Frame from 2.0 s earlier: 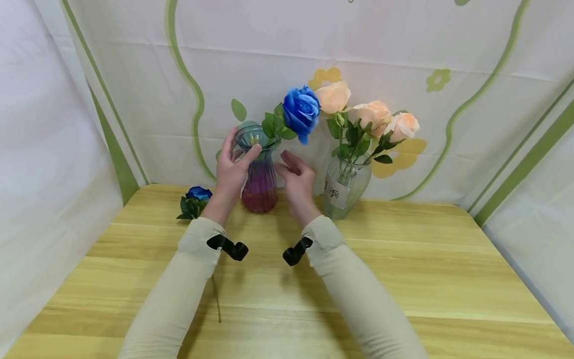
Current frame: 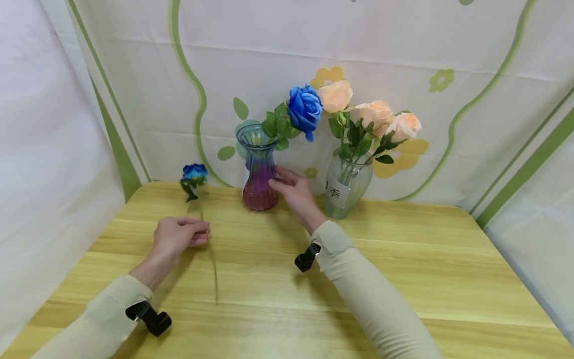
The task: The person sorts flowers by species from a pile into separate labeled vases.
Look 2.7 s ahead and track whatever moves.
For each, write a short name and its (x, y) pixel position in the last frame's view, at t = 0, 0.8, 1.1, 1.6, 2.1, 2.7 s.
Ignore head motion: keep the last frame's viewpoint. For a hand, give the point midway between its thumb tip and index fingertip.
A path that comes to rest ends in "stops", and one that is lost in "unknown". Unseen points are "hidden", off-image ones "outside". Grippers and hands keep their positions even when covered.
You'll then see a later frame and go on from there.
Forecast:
two-tone blue and teal rose: (194, 182) (155, 147) (126, 137) (85, 140) (78, 114) hidden
left hand: (205, 224) (199, 176) (189, 157) (168, 131) (168, 115) unknown

